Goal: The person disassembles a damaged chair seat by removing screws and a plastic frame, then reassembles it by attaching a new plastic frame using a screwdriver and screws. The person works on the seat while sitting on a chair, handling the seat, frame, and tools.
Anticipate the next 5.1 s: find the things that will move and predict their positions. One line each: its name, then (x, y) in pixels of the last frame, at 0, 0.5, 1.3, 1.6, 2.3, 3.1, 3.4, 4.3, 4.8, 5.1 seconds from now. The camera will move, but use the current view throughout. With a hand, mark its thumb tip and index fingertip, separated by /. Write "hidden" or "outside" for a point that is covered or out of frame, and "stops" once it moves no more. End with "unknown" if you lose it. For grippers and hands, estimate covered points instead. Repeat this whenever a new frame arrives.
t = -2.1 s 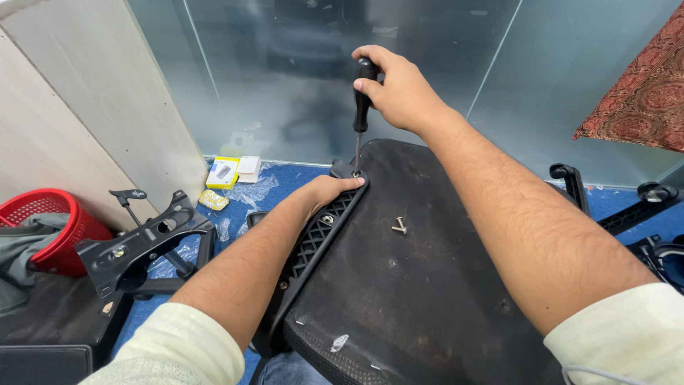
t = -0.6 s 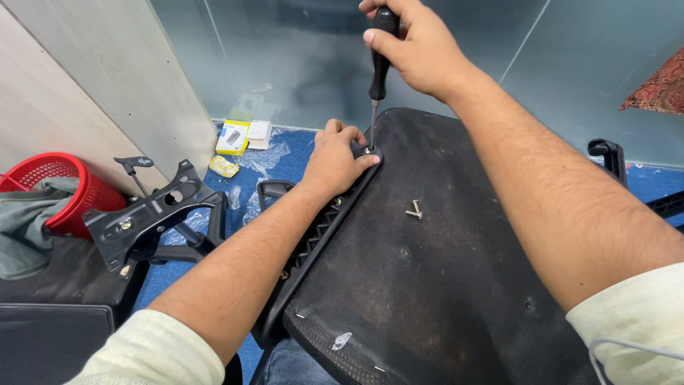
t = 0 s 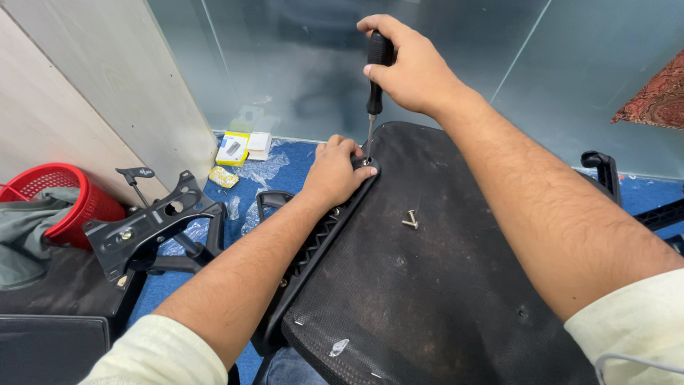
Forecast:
black-handled screwdriver: (375, 94) (380, 95) (373, 94) (371, 96) (393, 97) (404, 92) (398, 95) (372, 96) (380, 89) (383, 97)
left hand: (373, 172)/(358, 158) (372, 172)/(359, 158) (374, 160)/(362, 156) (375, 155)/(365, 157) (378, 164)/(362, 150) (360, 148)/(367, 167) stops
right hand: (368, 68)/(362, 28) (367, 67)/(382, 27) (358, 68)/(365, 35) (359, 68)/(367, 22) (392, 61)/(410, 40) (415, 53)/(424, 33) (407, 58)/(412, 33) (361, 71)/(358, 46) (367, 54)/(381, 39) (362, 56)/(375, 57)

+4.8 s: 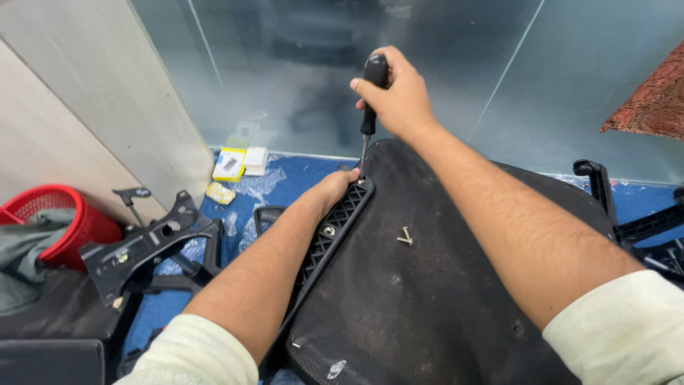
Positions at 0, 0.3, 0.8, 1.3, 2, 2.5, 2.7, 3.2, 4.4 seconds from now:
left hand: (358, 169)/(367, 188) (358, 171)/(364, 190) (363, 172)/(358, 189) (361, 174)/(364, 193) (360, 175)/(353, 193) (351, 176)/(362, 193) (346, 178)/(360, 191) (347, 175)/(360, 190) (351, 171)/(365, 187)
right hand: (357, 83)/(369, 69) (352, 86)/(364, 87) (362, 73)/(373, 81) (375, 58)/(368, 80) (352, 63)/(353, 96) (359, 63)/(369, 80) (371, 71)/(374, 79) (376, 75)/(381, 79) (370, 74)/(378, 82)

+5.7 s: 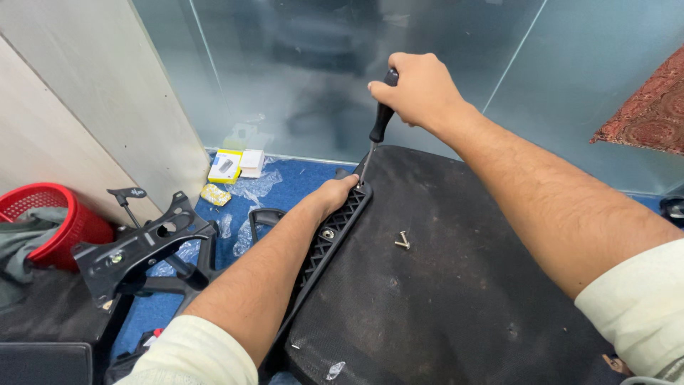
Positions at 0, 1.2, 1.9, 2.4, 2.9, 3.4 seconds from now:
black-handled screwdriver: (382, 122) (368, 123) (366, 126) (363, 131) (363, 125) (358, 130)
silver screw: (359, 186) (354, 188) (351, 190) (348, 190) stops
left hand: (355, 175)/(355, 193) (345, 179)/(355, 194) (348, 180)/(357, 194) (341, 178)/(345, 194) stops
right hand: (374, 86)/(393, 78) (360, 105)/(364, 83) (370, 119)/(361, 89) (360, 122)/(369, 108) (358, 109)/(378, 99) (365, 127)/(358, 103)

